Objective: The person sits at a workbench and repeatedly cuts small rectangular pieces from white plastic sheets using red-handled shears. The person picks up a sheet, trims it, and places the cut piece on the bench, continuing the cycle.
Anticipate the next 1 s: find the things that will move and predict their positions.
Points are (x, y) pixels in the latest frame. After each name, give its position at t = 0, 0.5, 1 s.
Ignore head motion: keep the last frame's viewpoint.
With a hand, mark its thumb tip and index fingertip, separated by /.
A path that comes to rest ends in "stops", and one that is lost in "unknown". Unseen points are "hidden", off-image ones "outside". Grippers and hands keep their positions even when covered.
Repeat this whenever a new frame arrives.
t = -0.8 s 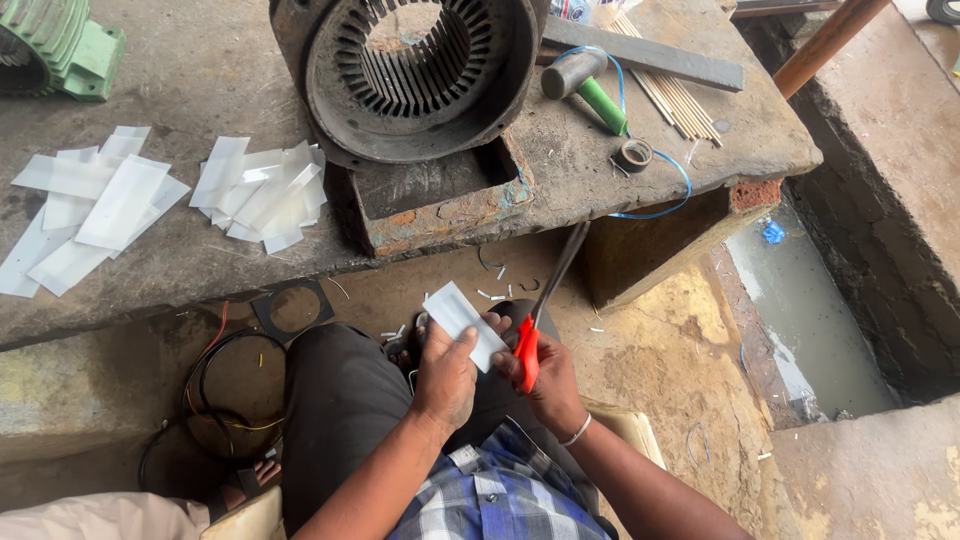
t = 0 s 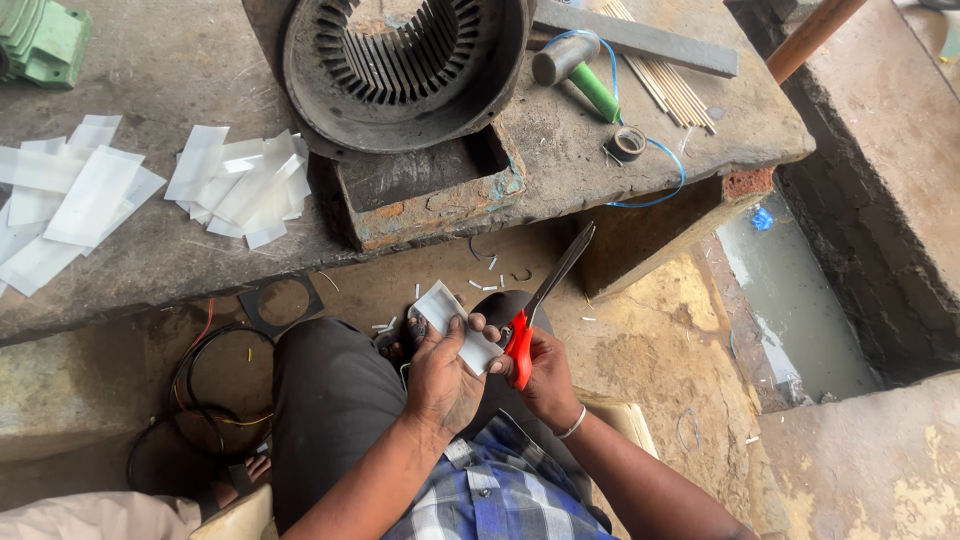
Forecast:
red-handled shears: (531, 312) (530, 310) (481, 347)
white plastic sheet piece: (458, 327) (456, 328) (411, 317)
left hand: (452, 317)/(465, 302) (456, 321)/(468, 308) (402, 323)/(412, 281)
right hand: (491, 366)/(499, 340) (491, 367)/(498, 338) (484, 399)/(476, 371)

